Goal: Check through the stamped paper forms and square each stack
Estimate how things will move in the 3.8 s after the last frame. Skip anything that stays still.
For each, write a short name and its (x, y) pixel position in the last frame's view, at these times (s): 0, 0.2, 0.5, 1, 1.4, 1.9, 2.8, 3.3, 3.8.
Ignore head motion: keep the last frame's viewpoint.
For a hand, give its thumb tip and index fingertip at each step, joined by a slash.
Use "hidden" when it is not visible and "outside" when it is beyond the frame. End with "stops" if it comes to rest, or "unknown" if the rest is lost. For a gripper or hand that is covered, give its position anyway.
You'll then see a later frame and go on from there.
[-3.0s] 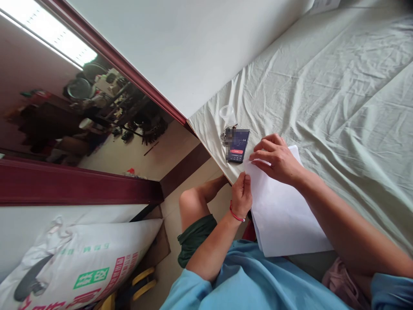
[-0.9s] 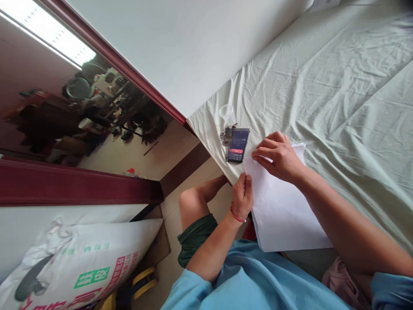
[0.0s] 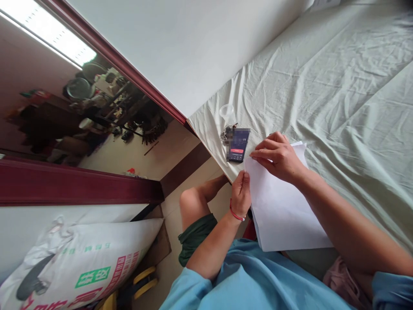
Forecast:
stack of white stamped paper forms: (284, 203) (283, 201) (284, 203) (285, 203) (286, 206) (288, 205) (291, 214) (298, 211) (295, 213)
left hand: (247, 172)/(253, 177) (245, 169)/(252, 173) (245, 171)/(253, 177) (250, 173)/(253, 181) (249, 173)/(253, 179) (246, 170)/(249, 174) (260, 171)/(257, 180) (270, 170)/(266, 174) (272, 168)/(270, 172)
right hand: (253, 154)/(248, 159) (253, 154)/(249, 159) (252, 156)/(249, 162) (251, 156)/(249, 163) (249, 161)/(242, 161) (270, 154)/(270, 161) (292, 159)/(293, 166) (300, 157)/(299, 162) (278, 152)/(262, 152)

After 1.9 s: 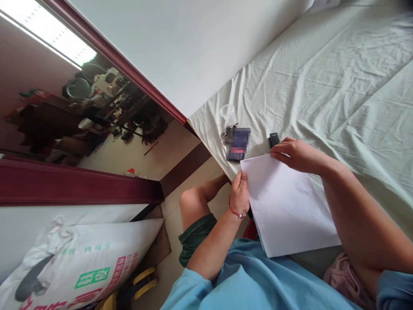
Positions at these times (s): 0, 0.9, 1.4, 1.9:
stack of white stamped paper forms: (288, 204) (291, 213) (299, 210) (295, 213)
left hand: (247, 169)/(249, 173) (261, 171)/(258, 180) (271, 169)/(267, 174) (272, 168)/(270, 171)
right hand: (271, 154)/(270, 161) (293, 159)/(293, 166) (301, 157)/(300, 161) (279, 152)/(262, 151)

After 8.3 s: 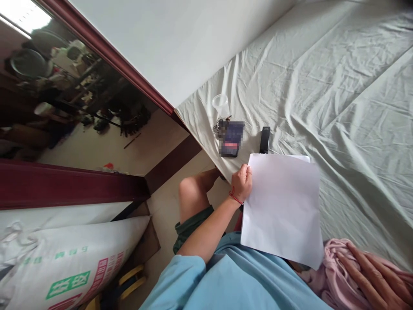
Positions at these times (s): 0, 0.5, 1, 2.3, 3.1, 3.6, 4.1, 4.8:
stack of white stamped paper forms: (282, 207) (283, 207) (282, 207) (280, 204) (282, 204) (280, 206) (281, 202) (286, 183)
left hand: (249, 167)/(247, 175) (249, 167)/(247, 175) (249, 166)/(247, 175) (250, 165)/(244, 177) (249, 164)/(245, 176) (247, 166)/(245, 175) (250, 166)/(247, 171) (258, 170)/(253, 177)

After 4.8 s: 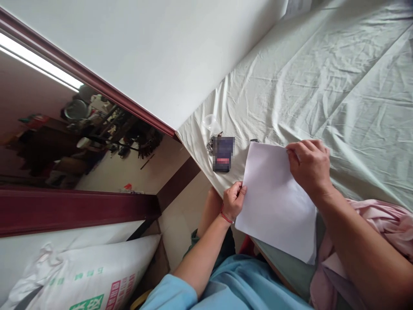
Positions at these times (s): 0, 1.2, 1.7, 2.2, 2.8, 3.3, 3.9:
stack of white stamped paper forms: (278, 198) (279, 188) (278, 184) (278, 182) (284, 186) (281, 184) (280, 184)
right hand: (289, 150)/(283, 153) (297, 147)/(288, 141) (299, 143)/(300, 143) (295, 151)/(294, 166) (284, 178)/(275, 180) (292, 153)/(288, 156) (306, 145)/(308, 139)

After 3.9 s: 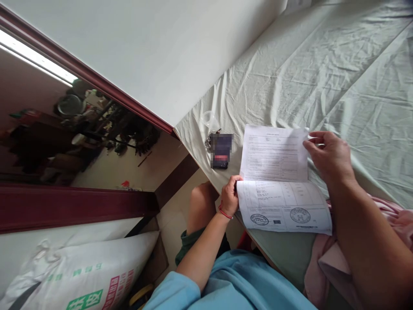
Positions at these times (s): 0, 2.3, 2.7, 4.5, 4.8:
stack of white stamped paper forms: (277, 181) (274, 177) (274, 177) (272, 174) (275, 174)
left hand: (241, 188)/(242, 183) (240, 184)/(236, 172) stops
right hand: (303, 142)/(306, 136) (295, 146)/(297, 143) (295, 144)/(296, 141) (288, 142)/(283, 151) (283, 153)/(280, 161)

